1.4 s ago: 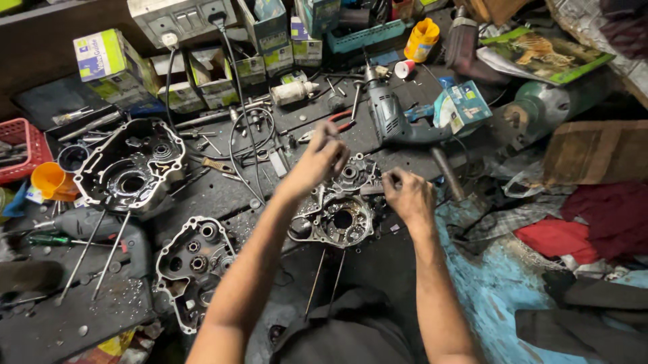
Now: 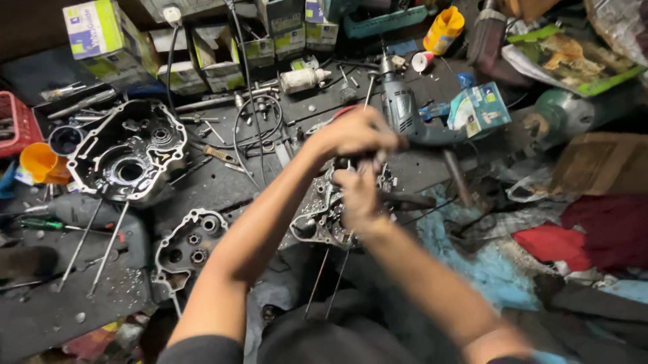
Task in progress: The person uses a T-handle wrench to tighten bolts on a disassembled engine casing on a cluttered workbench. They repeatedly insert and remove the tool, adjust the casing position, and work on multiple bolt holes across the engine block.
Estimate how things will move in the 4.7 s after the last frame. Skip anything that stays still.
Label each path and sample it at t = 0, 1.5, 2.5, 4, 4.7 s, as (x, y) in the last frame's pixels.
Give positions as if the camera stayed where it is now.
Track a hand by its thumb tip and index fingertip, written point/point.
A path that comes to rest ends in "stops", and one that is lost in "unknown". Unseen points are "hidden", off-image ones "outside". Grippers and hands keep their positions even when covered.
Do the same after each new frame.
metal T-handle wrench: (364, 160) (359, 150) (335, 160) (346, 165) (347, 158)
left hand: (398, 147)/(385, 160) (371, 117)/(376, 122) (311, 125)/(337, 137) (339, 147)/(347, 141) (360, 182)/(321, 116)
right hand: (344, 171)/(349, 142) (339, 179)/(334, 170) (354, 184)/(340, 182) (358, 182)/(350, 178) (335, 186)/(332, 152)

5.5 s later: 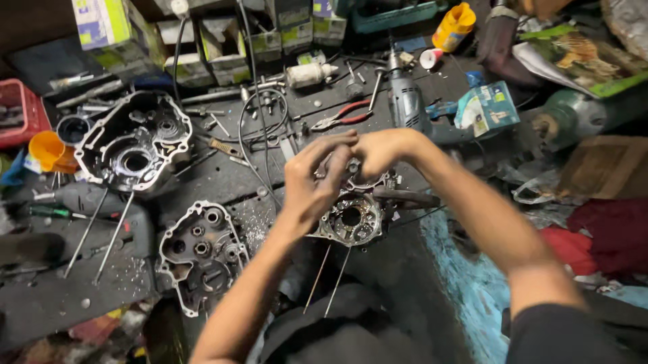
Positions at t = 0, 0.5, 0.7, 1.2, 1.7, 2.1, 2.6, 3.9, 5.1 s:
left hand: (349, 148)/(350, 133) (409, 139)/(398, 152) (369, 141)/(345, 91) (333, 180)/(380, 132) (359, 139)/(361, 128) (364, 136)/(358, 144) (344, 178)/(353, 171) (346, 180)/(355, 160) (356, 174)/(356, 156)
right hand: (362, 183)/(348, 178) (337, 170)/(347, 153) (348, 178)/(352, 141) (355, 165)/(361, 161) (354, 170)/(348, 167) (363, 178)/(343, 168) (323, 177)/(329, 173) (338, 172)/(347, 148) (313, 186)/(330, 187)

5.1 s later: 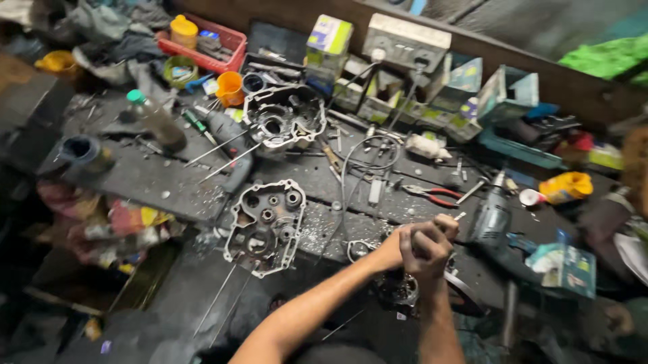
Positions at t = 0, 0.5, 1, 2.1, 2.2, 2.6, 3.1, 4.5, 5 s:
metal T-handle wrench: (437, 232) (430, 237) (436, 232) (431, 230) (430, 229) (434, 228) (422, 221) (427, 228) (415, 236)
left hand: (426, 245)/(434, 232) (419, 248)/(427, 237) (414, 249)/(422, 233) (409, 246)/(417, 234) (405, 245)/(418, 234) (413, 244)/(421, 233) (413, 244)/(419, 229) (400, 239)/(411, 233) (399, 244)/(413, 236)
right hand: (397, 228)/(409, 238) (427, 230)/(463, 222) (445, 228)/(459, 212) (448, 236)/(437, 217) (454, 216)/(425, 215) (455, 219)/(449, 207) (455, 217)/(420, 206) (443, 208)/(416, 209) (416, 240)/(415, 225)

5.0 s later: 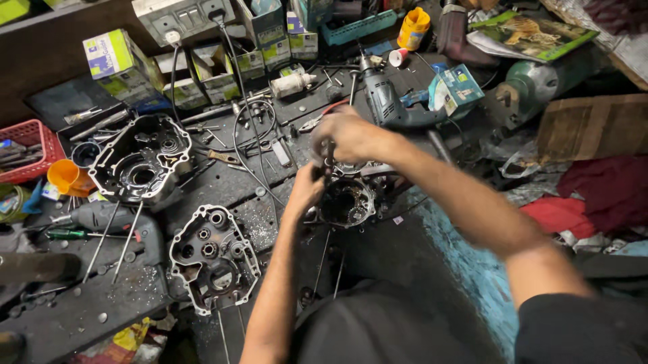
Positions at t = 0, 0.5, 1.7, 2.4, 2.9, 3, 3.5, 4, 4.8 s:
metal T-handle wrench: (328, 157) (332, 146) (331, 143) (330, 145) (330, 138) (331, 141) (320, 143) (394, 170) (394, 198)
left hand: (326, 172)/(331, 157) (337, 169)/(322, 155) (329, 169)/(320, 157) (331, 171)/(325, 157) (331, 169)/(326, 156) (328, 170)/(325, 154) (326, 171)/(329, 156) (365, 212)/(379, 184) (392, 219)/(407, 196)
right hand: (325, 159)/(316, 148) (340, 143)/(310, 104) (331, 163)/(328, 146) (331, 162)/(318, 138) (330, 157)/(319, 137) (329, 154)/(321, 139) (325, 154)/(322, 143) (397, 188)/(387, 172) (392, 207)/(393, 193)

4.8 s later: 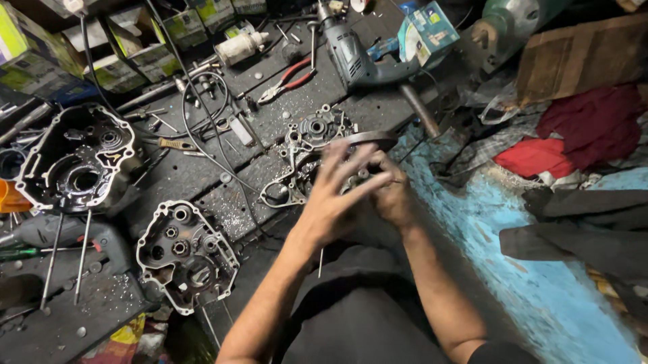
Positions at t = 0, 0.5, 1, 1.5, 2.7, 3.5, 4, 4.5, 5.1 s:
metal T-handle wrench: (364, 172) (366, 164) (365, 167) (363, 170) hidden hidden (367, 171) (371, 155) (378, 163)
left hand: (365, 197)/(376, 173) (362, 170)/(360, 164) (383, 176)/(374, 142) (374, 127)/(393, 135) (391, 183)/(387, 164) (393, 180)/(392, 173) (408, 153)/(405, 166) (376, 167)/(364, 162) (435, 150)/(431, 155)
right hand: (365, 180)/(364, 165) (368, 180)/(364, 168) (360, 179)/(367, 159) (362, 182)/(359, 167) (358, 179)/(357, 160) (355, 192)/(355, 174) (365, 180)/(367, 168) (355, 79)/(321, 79) (328, 168)/(317, 142)

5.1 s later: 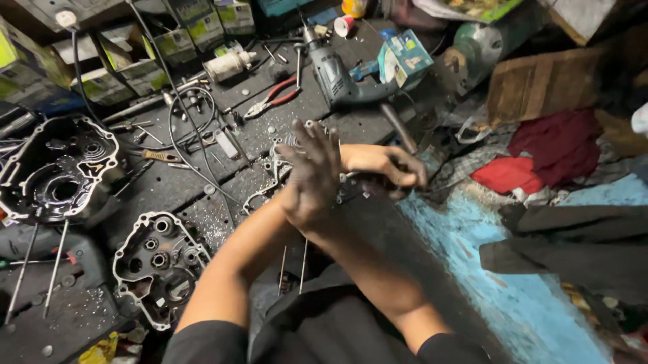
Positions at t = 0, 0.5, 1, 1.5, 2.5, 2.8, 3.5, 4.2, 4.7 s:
metal T-handle wrench: (356, 178) (320, 155) (346, 153) (345, 174) (353, 176) (343, 182) (333, 180) (340, 182) (345, 185)
left hand: (409, 166)/(406, 170) (295, 153)/(292, 128) (324, 118)/(328, 92) (343, 168)/(359, 154) (354, 139)/(364, 135) (358, 212)/(326, 152) (333, 174)/(347, 143) (331, 184)/(317, 139) (343, 185)/(368, 167)
right hand: (303, 179)/(293, 155) (319, 146)/(297, 99) (344, 160)/(342, 146) (356, 176)/(353, 162) (340, 181)/(351, 156) (346, 188)/(342, 162) (348, 196)/(320, 181) (336, 202)/(331, 156) (342, 179)/(354, 171)

